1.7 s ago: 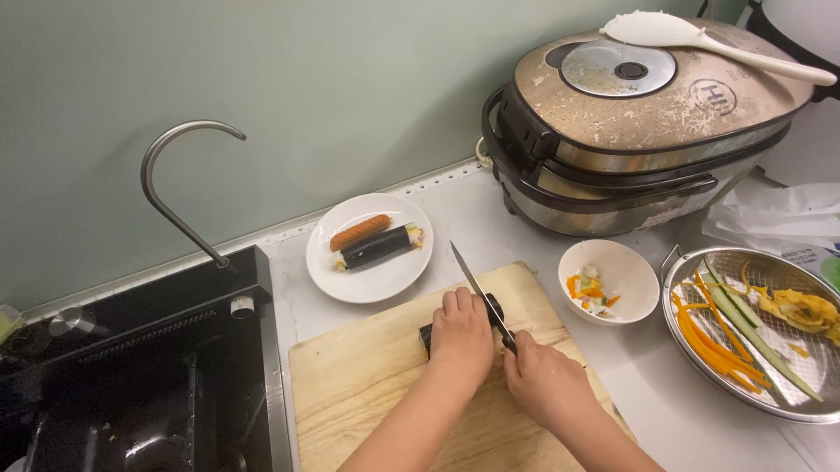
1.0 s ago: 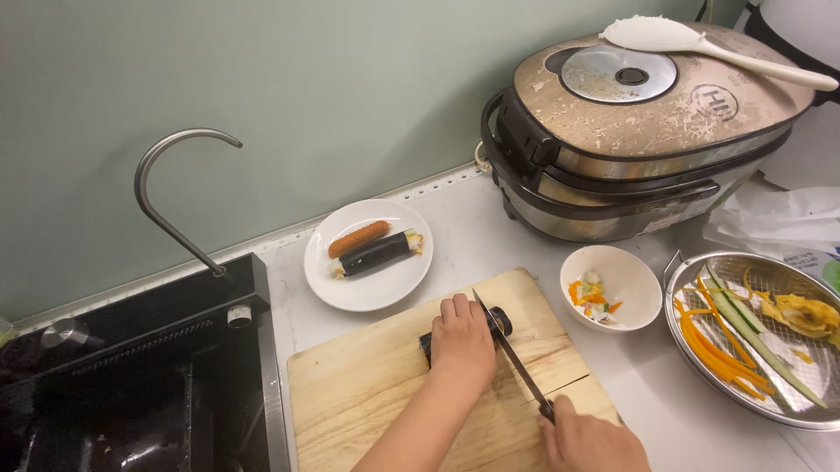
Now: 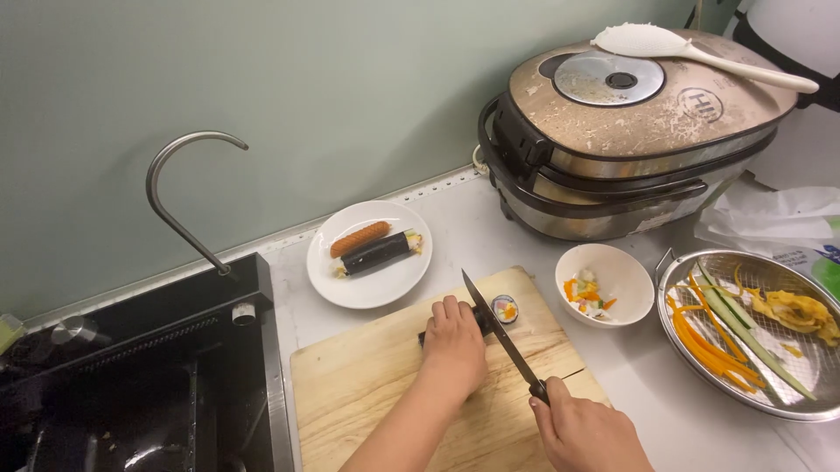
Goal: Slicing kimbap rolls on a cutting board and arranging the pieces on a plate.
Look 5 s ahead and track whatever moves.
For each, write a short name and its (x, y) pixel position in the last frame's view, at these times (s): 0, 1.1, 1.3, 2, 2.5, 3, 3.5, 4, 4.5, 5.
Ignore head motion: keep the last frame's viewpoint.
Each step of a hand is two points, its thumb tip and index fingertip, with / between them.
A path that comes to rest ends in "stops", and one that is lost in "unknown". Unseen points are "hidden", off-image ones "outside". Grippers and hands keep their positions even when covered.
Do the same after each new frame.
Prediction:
black-handled kitchen knife: (511, 349) (477, 320) (493, 348) (498, 347) (499, 350) (479, 328) (478, 333) (499, 372) (501, 372) (488, 356)
right hand: (537, 403)/(558, 402) (501, 372)/(519, 373) (509, 386)/(529, 387) (529, 406)/(550, 406) (524, 405)/(546, 410) (500, 379)/(518, 384) (498, 383)/(517, 389) (520, 423)/(540, 422) (525, 421)/(546, 423) (511, 413)/(533, 414)

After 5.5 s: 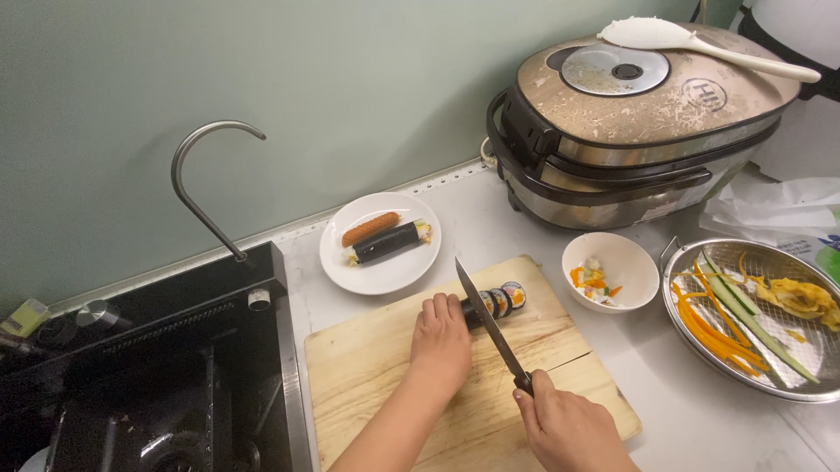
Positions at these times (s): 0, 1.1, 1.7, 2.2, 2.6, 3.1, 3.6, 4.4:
black-handled kitchen knife: (499, 340) (493, 344) (475, 324) (493, 347) (506, 342) (488, 351) (478, 341) (468, 334)
left hand: (461, 336)/(448, 297) (460, 331)/(452, 299) (461, 331)/(452, 299) (459, 332)/(452, 302) (466, 336)/(446, 300) (447, 347)/(441, 313) (450, 338)/(441, 309) (452, 338)/(440, 305)
right hand: (521, 394)/(542, 398) (504, 388)/(525, 390) (491, 373)/(511, 376) (514, 405)/(536, 405) (527, 398)/(544, 398) (505, 403)/(525, 400) (492, 387)/(513, 390) (487, 384)/(505, 387)

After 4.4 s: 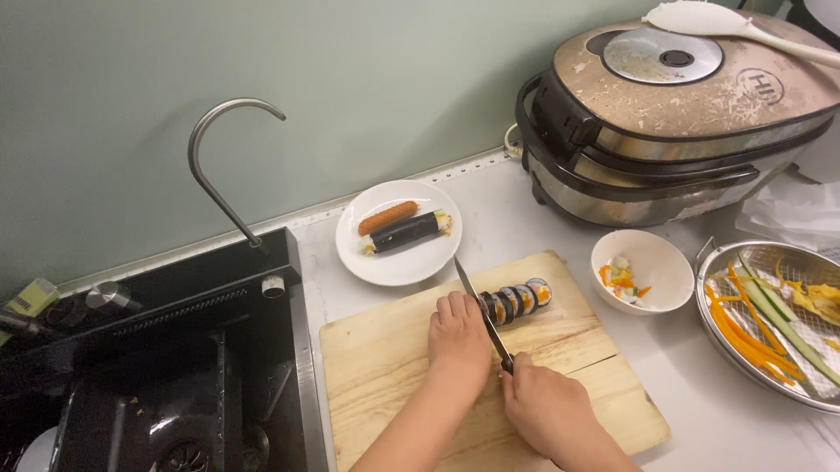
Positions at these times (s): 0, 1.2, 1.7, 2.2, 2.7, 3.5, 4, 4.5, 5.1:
black-handled kitchen knife: (491, 330) (505, 356) (483, 322) (482, 328) (495, 354) (496, 342) (494, 353) stops
left hand: (473, 334)/(462, 299) (482, 344)/(456, 318) (476, 346)/(456, 315) (464, 344)/(452, 313) (463, 343)/(452, 312) (470, 357)/(439, 286) (462, 338)/(437, 300) (467, 338)/(442, 308) (469, 338)/(441, 309)
right hand: (510, 384)/(528, 386) (524, 410)/(546, 408) (501, 375)/(523, 379) (501, 380)/(522, 383) (518, 406)/(537, 408) (520, 398)/(539, 398) (516, 405)/(539, 405) stops

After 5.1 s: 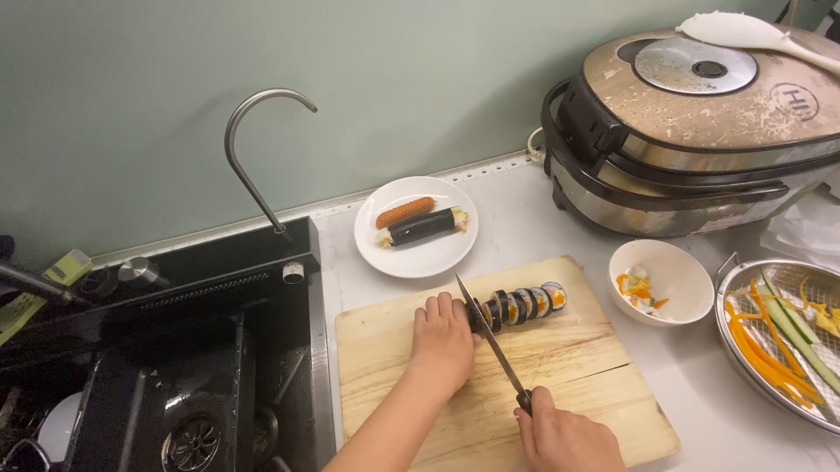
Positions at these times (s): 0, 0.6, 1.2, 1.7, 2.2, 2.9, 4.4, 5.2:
black-handled kitchen knife: (501, 357) (484, 328) (486, 339) (493, 355) (498, 376) (514, 331) (563, 279) (455, 347)
dark seaweed kimbap roll: (423, 227) (423, 227) (423, 227) (423, 227) (423, 227) (423, 227) (419, 228) (386, 360)
left hand: (478, 339)/(452, 308) (474, 338)/(452, 306) (473, 338)/(449, 306) (458, 334)/(446, 307) (452, 338)/(443, 310) (472, 342)/(440, 284) (414, 239)/(417, 222) (415, 373)/(398, 327)
right hand: (521, 413)/(544, 412) (501, 385)/(524, 388) (503, 389)/(523, 391) (508, 400)/(530, 402) (516, 420)/(539, 418) (536, 387)/(553, 387) (572, 319)/(577, 317) (483, 398)/(499, 387)

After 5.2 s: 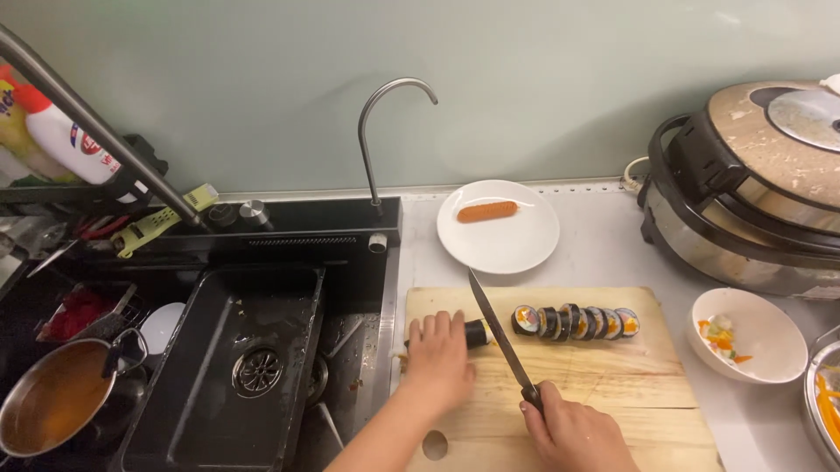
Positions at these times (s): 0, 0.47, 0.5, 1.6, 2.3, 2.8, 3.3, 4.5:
black-handled kitchen knife: (508, 350) (507, 360) (506, 359) (512, 385) (528, 340) (503, 343) (489, 360) (524, 364)
dark seaweed kimbap roll: (446, 341) (448, 340) (448, 340) (443, 343) (451, 359) (430, 347) (432, 349) (425, 332)
left hand: (466, 363)/(459, 316) (477, 350)/(466, 321) (477, 349)/(467, 321) (478, 337)/(460, 319) (437, 360)/(470, 357) (455, 368)/(439, 324) (456, 348)/(449, 324) (457, 346)/(436, 282)
right hand: (527, 406)/(544, 401) (522, 412)/(542, 411) (522, 412)/(541, 410) (526, 432)/(548, 427) (544, 391)/(561, 400) (519, 395)/(537, 401) (505, 406)/(523, 406) (541, 419)/(560, 419)

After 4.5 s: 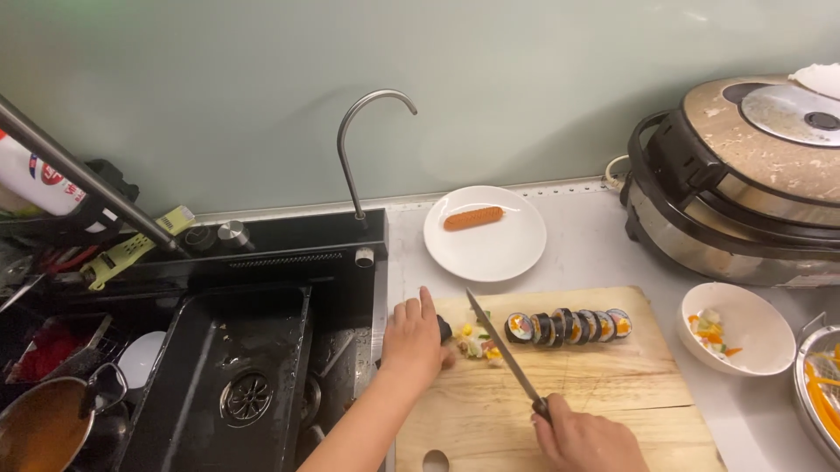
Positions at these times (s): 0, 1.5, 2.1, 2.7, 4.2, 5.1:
black-handled kitchen knife: (514, 367) (517, 383) (710, 380) (805, 398) (795, 386) (600, 352)
bunch of kimbap filling scraps: (478, 345) (480, 343) (684, 310) (749, 343) (719, 337) (719, 337)
left hand: (447, 355)/(422, 292) (482, 353)/(467, 318) (654, 325)/(653, 281) (709, 334)/(730, 318) (677, 301)/(675, 276) (496, 362)/(483, 324)
right hand: (535, 422)/(555, 419) (540, 424)/(554, 436) (716, 426)/(724, 447) (822, 432)/(829, 459) (815, 430)/(823, 455) (610, 384)/(623, 409)

